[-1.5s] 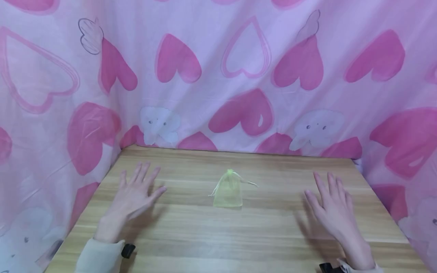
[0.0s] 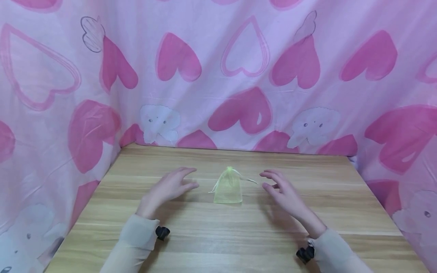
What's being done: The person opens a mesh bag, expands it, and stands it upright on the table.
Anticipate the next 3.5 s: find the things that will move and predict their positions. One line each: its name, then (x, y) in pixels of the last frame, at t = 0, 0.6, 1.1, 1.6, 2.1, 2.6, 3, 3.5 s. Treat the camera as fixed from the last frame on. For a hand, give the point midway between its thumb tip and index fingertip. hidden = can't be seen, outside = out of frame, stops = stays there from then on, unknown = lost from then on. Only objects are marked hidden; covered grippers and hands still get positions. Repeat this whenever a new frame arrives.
yellow mesh drawstring bag: (229, 187) (229, 187) (229, 187) (229, 187) (229, 186) (233, 183) (235, 181) (237, 180)
left hand: (197, 177) (210, 175) (223, 172) (227, 171) (229, 174) (230, 169) (231, 166) (233, 164)
right hand: (263, 180) (248, 177) (239, 170) (236, 168) (235, 166) (236, 166) (237, 165) (241, 164)

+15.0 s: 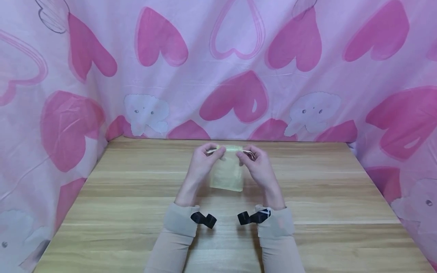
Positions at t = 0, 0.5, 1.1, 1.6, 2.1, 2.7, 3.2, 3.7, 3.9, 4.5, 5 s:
yellow mesh drawstring bag: (227, 168) (228, 166) (236, 177) (232, 183) (230, 184) (228, 180) (227, 187) (227, 179) (226, 175) (227, 166) (231, 156)
left hand: (226, 149) (222, 145) (227, 161) (226, 164) (222, 166) (225, 163) (222, 167) (227, 160) (228, 157) (225, 145) (229, 155)
right hand: (238, 155) (238, 152) (239, 153) (236, 162) (242, 165) (241, 168) (242, 167) (241, 157) (239, 156) (236, 158) (236, 155)

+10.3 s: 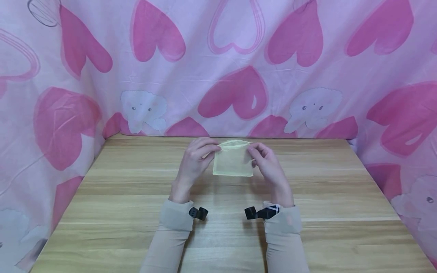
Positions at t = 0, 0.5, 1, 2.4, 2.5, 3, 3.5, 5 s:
yellow mesh drawstring bag: (234, 158) (231, 149) (232, 152) (226, 166) (225, 166) (229, 162) (228, 149) (224, 156)
right hand: (249, 149) (252, 146) (249, 149) (241, 152) (241, 154) (235, 153) (227, 161) (230, 157)

